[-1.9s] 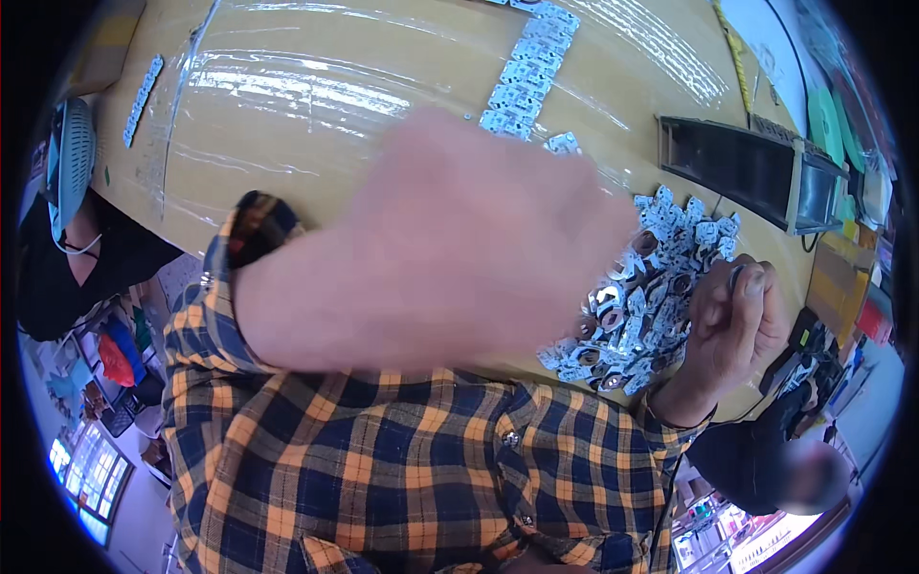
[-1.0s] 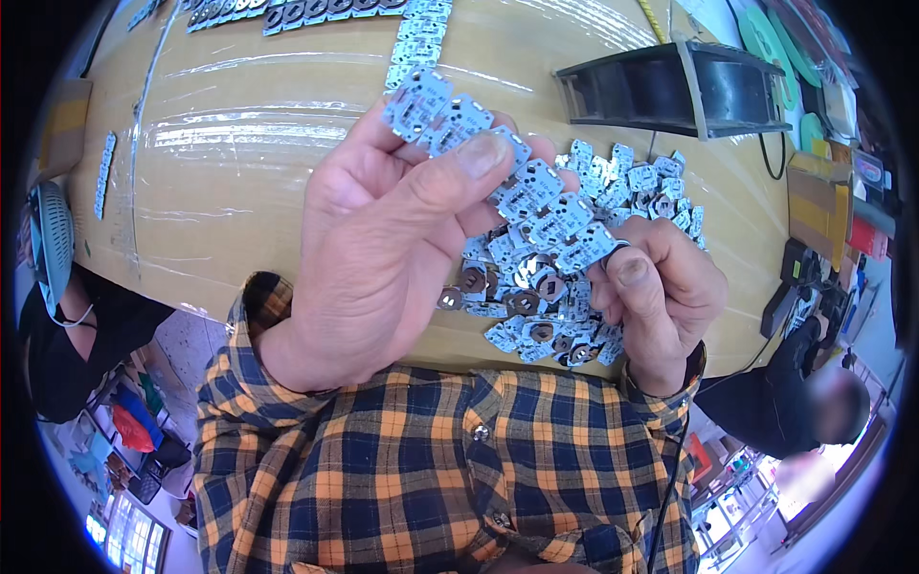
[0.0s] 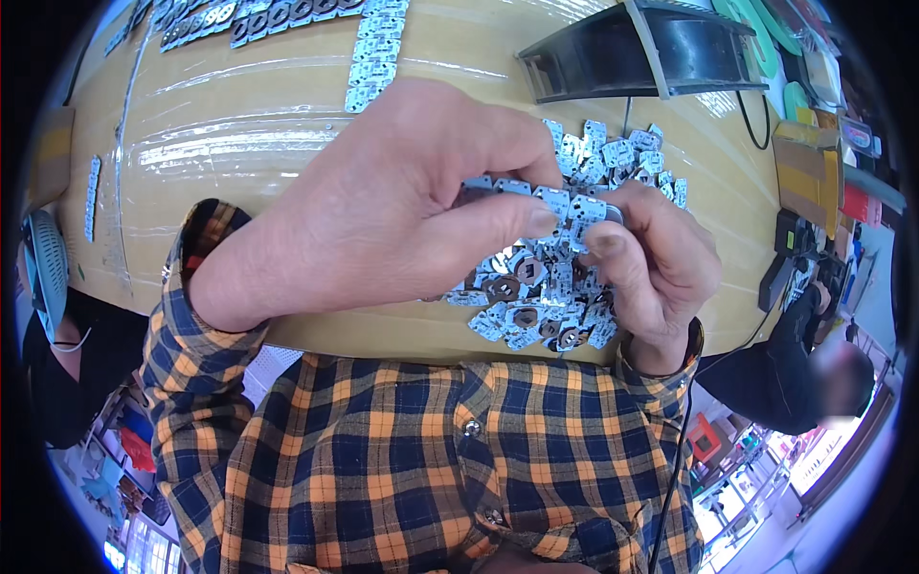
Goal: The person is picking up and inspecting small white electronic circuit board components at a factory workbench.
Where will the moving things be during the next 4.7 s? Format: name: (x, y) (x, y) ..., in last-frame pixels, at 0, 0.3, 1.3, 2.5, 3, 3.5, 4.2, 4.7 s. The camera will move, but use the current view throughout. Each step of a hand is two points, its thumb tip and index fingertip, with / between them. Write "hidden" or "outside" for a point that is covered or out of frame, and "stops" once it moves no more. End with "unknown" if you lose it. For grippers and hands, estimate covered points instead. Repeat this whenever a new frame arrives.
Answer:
white circuit board strip: (524, 201) (522, 192) (545, 176) (517, 215) (526, 223) (570, 196) (546, 169) (463, 167)
small white circuit board: hidden (606, 219) (597, 202) hidden hidden hidden hidden hidden
small white circuit board: hidden hidden hidden hidden (627, 246) (599, 210) (604, 193) (605, 190)
left hand: (525, 225)/(530, 206) (545, 238)/(559, 212) (516, 197)/(529, 161) (513, 227)/(517, 224) (564, 247)/(565, 245) (540, 203)/(585, 171) (530, 183)/(549, 153) (534, 246)/(565, 233)
right hand: (596, 221)/(595, 226) (621, 199)/(604, 234) (616, 190)/(604, 220) (593, 219)/(589, 230) (635, 209)/(608, 260) (615, 190)/(600, 236) (624, 169)/(610, 224) (629, 168)/(611, 217)

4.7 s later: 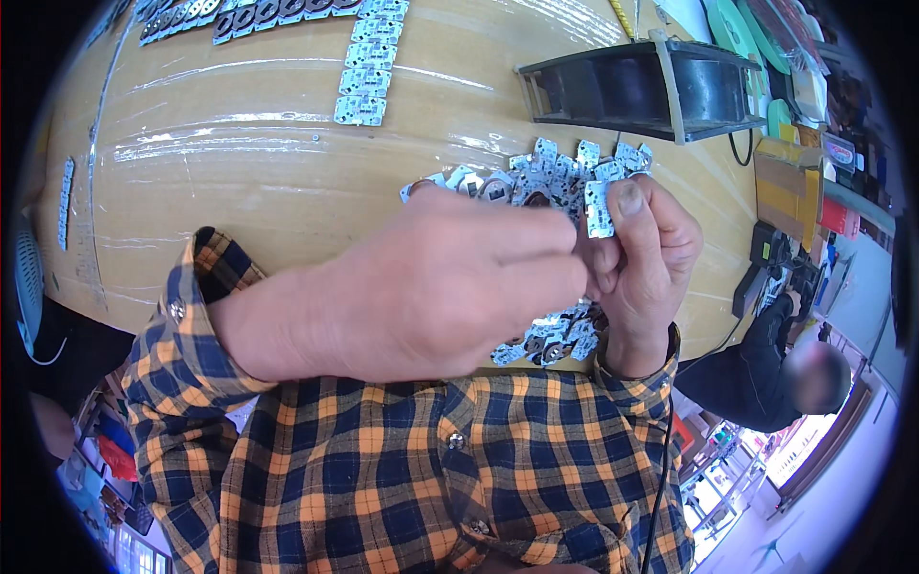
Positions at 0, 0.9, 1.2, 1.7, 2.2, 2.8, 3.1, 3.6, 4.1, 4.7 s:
white circuit board strip: (467, 184) (532, 215) (526, 233) (546, 250) (563, 216) (542, 196) (543, 195) (550, 197) (550, 219) (550, 196)
coin cell battery: hidden (612, 238) hidden hidden hidden hidden hidden (573, 246) hidden hidden
small white circuit board: hidden hidden hidden hidden (588, 235) (591, 222) (592, 218) (548, 262) hidden hidden
left hand: (533, 265)/(565, 254) (539, 235)/(551, 232) (511, 233)/(532, 232) (569, 253)/(567, 233) (540, 228)/(586, 205) (525, 215)/(563, 180) (526, 209)/(563, 178) (539, 189)/(569, 169) (534, 231)/(571, 219) (558, 225)/(575, 191)
right hand: (624, 191)/(604, 236) (602, 238)/(594, 255) (564, 255)/(571, 258) (594, 251)/(585, 273) (612, 214)/(583, 249) (615, 195)/(595, 249) (613, 190)/(602, 254) (565, 246)/(566, 261) (569, 241)/(575, 246) (619, 198)/(597, 252)

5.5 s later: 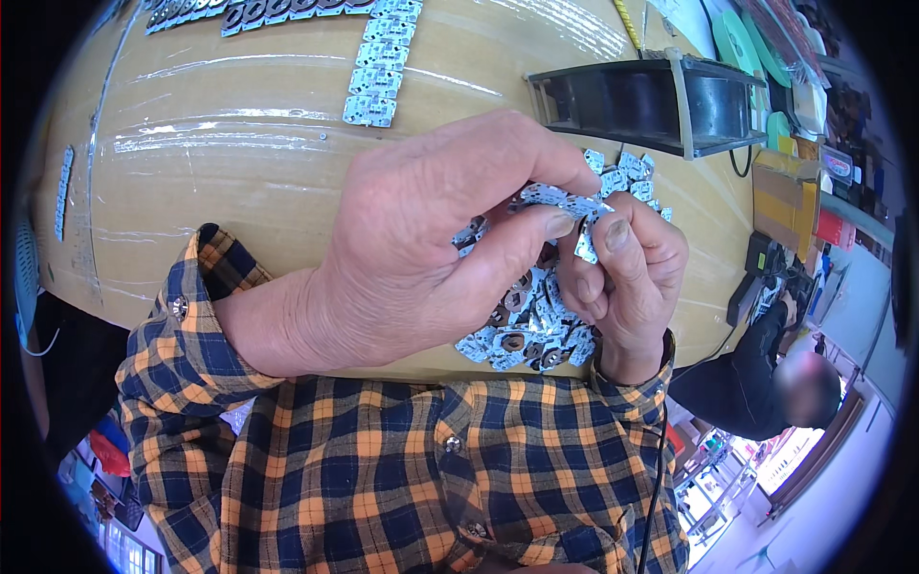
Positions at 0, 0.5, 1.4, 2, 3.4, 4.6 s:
white circuit board strip: (554, 199) (559, 224) (563, 233) (569, 226) (568, 241) (582, 255)
left hand: (534, 214)/(582, 177) (549, 230)/(596, 206) (539, 235)/(573, 212) (557, 242)/(589, 203) (541, 232)/(563, 216) (547, 287)/(555, 259)
right hand: (614, 213)/(586, 259) (621, 212)/(596, 258) (570, 245)/(577, 241) (620, 216)/(586, 269) (569, 256)/(568, 272) (616, 223)/(582, 267)

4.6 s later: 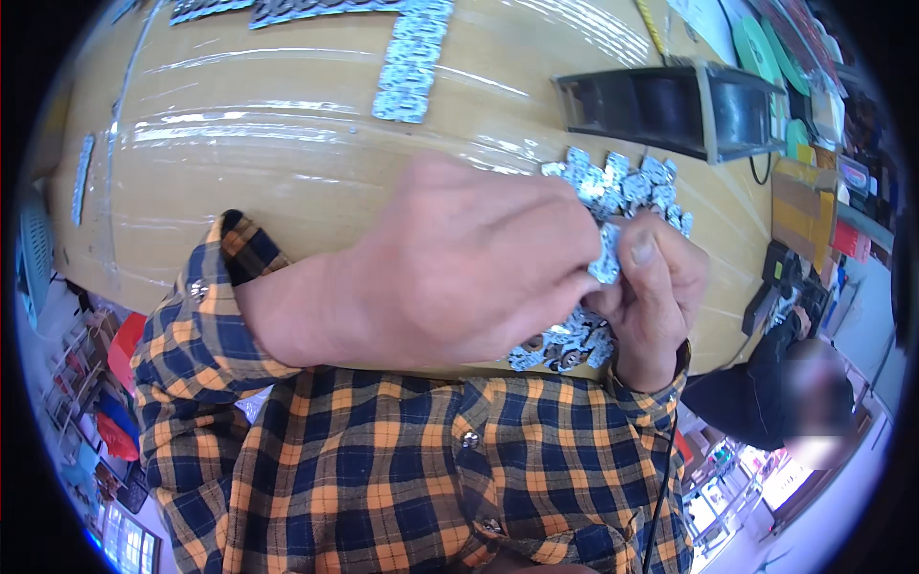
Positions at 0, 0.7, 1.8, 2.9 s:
white circuit board strip: (412, 59) (528, 139) (558, 235) (599, 228)
left hand: (571, 284)/(582, 256) (491, 166)/(466, 119) (544, 254)/(562, 196) (530, 217)/(604, 199)
right hand: (639, 225)/(605, 267) (674, 206)/(637, 237) (621, 244)/(611, 260) (632, 218)/(613, 259)

